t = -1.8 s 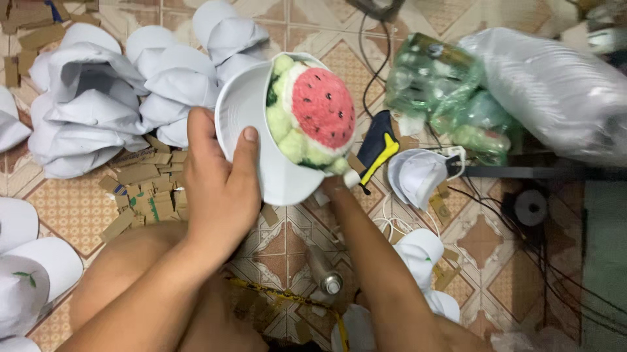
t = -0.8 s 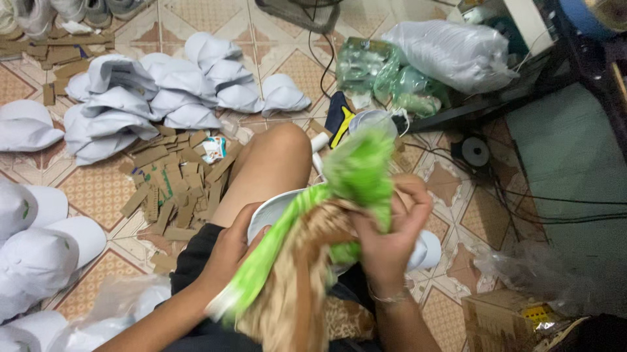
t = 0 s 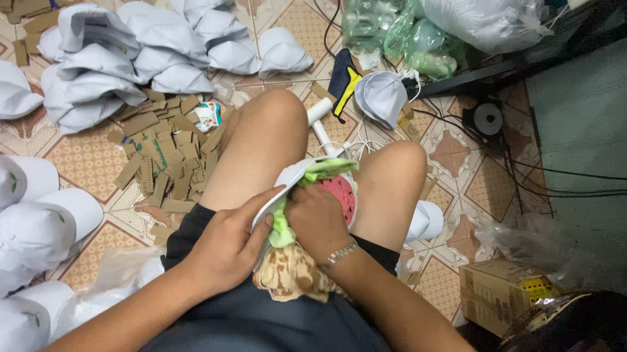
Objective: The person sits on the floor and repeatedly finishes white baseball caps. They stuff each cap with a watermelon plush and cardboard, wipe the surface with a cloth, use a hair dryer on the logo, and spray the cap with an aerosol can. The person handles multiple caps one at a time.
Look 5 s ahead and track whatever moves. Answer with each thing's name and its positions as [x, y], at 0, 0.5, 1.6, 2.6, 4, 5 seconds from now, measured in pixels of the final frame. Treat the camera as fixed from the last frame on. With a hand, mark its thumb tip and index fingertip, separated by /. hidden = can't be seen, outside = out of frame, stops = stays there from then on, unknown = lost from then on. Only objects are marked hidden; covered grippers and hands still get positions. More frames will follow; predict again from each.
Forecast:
white baseball cap with green sprout logo: [294, 186] [284, 193] [296, 193] [290, 198] [317, 194] [328, 195]
green and brown patterned cloth: [296, 244] [302, 238] [338, 168] [320, 217] [360, 175] [370, 176]
left hand: [270, 221]/[282, 189] [274, 216]/[286, 190] [299, 261]/[291, 189] [282, 235]/[299, 169] [309, 264]/[314, 194] [306, 249]/[328, 200]
right hand: [294, 213]/[294, 210] [310, 232]/[296, 195] [301, 228]/[303, 213] [310, 232]/[321, 206] [312, 227]/[315, 207] [332, 214]/[324, 197]

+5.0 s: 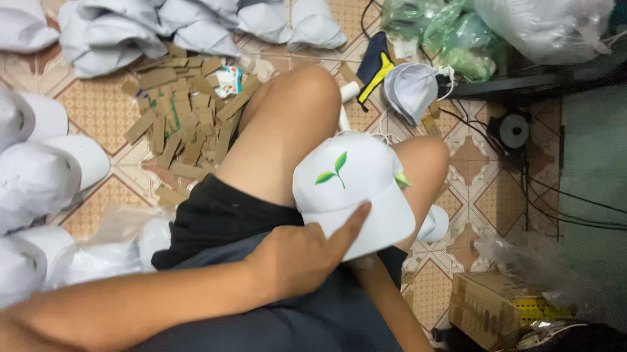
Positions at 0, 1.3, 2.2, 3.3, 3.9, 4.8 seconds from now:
white baseball cap with green sprout logo: [353, 194] outside outside outside [423, 5] outside
white handheld steamer dryer: [348, 96] [348, 96] [493, 46] outside outside outside
left hand: [328, 249]/[360, 203] [333, 32]/[327, 31] outside outside outside outside
right hand: [351, 212]/[343, 192] [362, 115]/[361, 118] [434, 77]/[441, 72] [506, 108]/[506, 108] [506, 112]/[503, 113] [499, 99]/[490, 104]

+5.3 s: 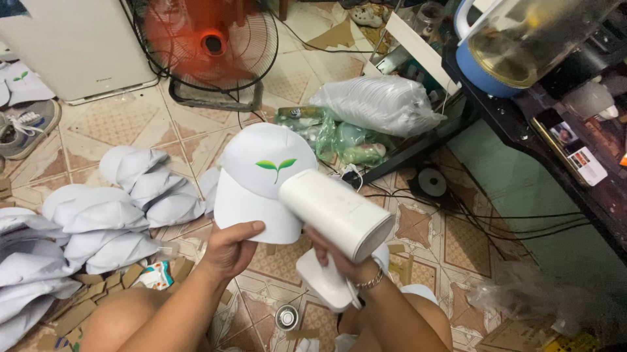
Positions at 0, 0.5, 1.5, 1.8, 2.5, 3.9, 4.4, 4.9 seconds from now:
white baseball cap with green sprout logo: [263, 182] [255, 181] [250, 203] [246, 207] [242, 196] [247, 203] [244, 203] [253, 213]
white handheld steamer dryer: [335, 219] [346, 203] [338, 228] [334, 238] [320, 240] [322, 226] [338, 230] [335, 224]
left hand: [256, 227]/[259, 187] [250, 231]/[255, 189] [224, 238]/[243, 212] [215, 235]/[235, 212] [223, 241]/[239, 204] [224, 259]/[240, 207] [204, 253]/[234, 204] [232, 260]/[251, 213]
right hand: [311, 225]/[309, 231] [313, 215]/[314, 227] [323, 247]/[324, 237] [327, 256]/[326, 238] [326, 248]/[321, 226] [334, 242]/[327, 222] [353, 230]/[345, 213] [341, 234]/[332, 225]

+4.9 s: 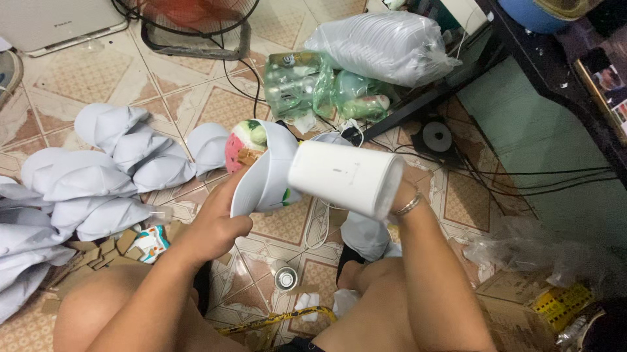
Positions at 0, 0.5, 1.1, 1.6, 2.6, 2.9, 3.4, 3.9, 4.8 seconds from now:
white baseball cap with green sprout logo: [265, 171] [258, 180] [265, 179] [261, 173] [254, 186] [241, 216] [222, 213] [232, 169] [249, 153]
watermelon plush toy: [244, 146] [242, 156] [240, 158] [245, 143] [253, 144] [263, 171] hidden hidden hidden
white handheld steamer dryer: [345, 179] [324, 200] [340, 187] [348, 189] [363, 179] [362, 177] [372, 190] [387, 177] [353, 184]
left hand: [246, 223]/[262, 172] [247, 225]/[265, 175] [254, 228]/[264, 177] [236, 229]/[257, 173] [197, 241]/[245, 183] [167, 248]/[221, 195] [129, 227]/[174, 198] [147, 195]/[185, 156] [192, 183]/[225, 140]
right hand: [352, 189]/[341, 181] [348, 194]/[336, 182] [348, 202]/[338, 191] [378, 174]/[367, 166] [373, 172]/[366, 165] [370, 175]/[364, 168] [385, 164]/[383, 159] [389, 169]/[388, 164] [341, 188]/[338, 184]

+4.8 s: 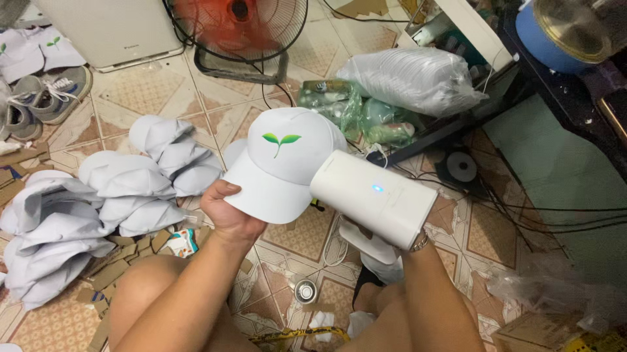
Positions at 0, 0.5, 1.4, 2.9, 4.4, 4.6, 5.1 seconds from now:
white baseball cap with green sprout logo: [282, 162] [276, 151] [233, 155] [268, 156] [329, 145] [327, 144] [319, 145]
white handheld steamer dryer: [373, 201] [393, 184] [300, 205] [295, 220] stops
silver aerosol spray can: [305, 290] [305, 290] [305, 290] [369, 253] [420, 197] [421, 189] [382, 195]
left hand: [230, 183]/[261, 149] [209, 182]/[248, 139] [196, 179]/[211, 150] [243, 175]/[254, 149] [292, 177]/[312, 145] [292, 175]/[312, 142] [284, 173]/[303, 138]
right hand: [360, 204]/[358, 202] [373, 191]/[371, 192] [305, 222]/[311, 207] [379, 244]/[392, 179] [391, 175]/[422, 152] [386, 173]/[416, 150] [367, 189]/[387, 164]

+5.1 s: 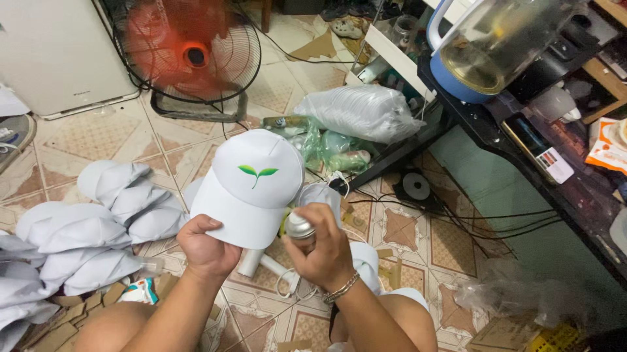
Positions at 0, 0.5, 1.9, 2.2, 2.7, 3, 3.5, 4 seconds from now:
white baseball cap with green sprout logo: [249, 188] [261, 192] [191, 230] [200, 219] [237, 283] outside outside outside
watermelon plush toy: hidden [230, 165] hidden hidden [184, 312] outside outside outside
green and brown patterned cloth: hidden hidden [207, 275] [218, 294] [245, 340] outside outside outside
silver aerosol spray can: [301, 233] [324, 210] [246, 338] [249, 343] outside hidden hidden hidden
left hand: [213, 221]/[234, 182] [255, 242]/[257, 224] [169, 223]/[179, 226] [166, 221]/[186, 204] [234, 297]/[235, 268] outside outside outside
right hand: [295, 226]/[307, 201] [302, 205]/[320, 182] outside/[237, 328] outside/[241, 328] [267, 323]/[266, 304] outside outside outside

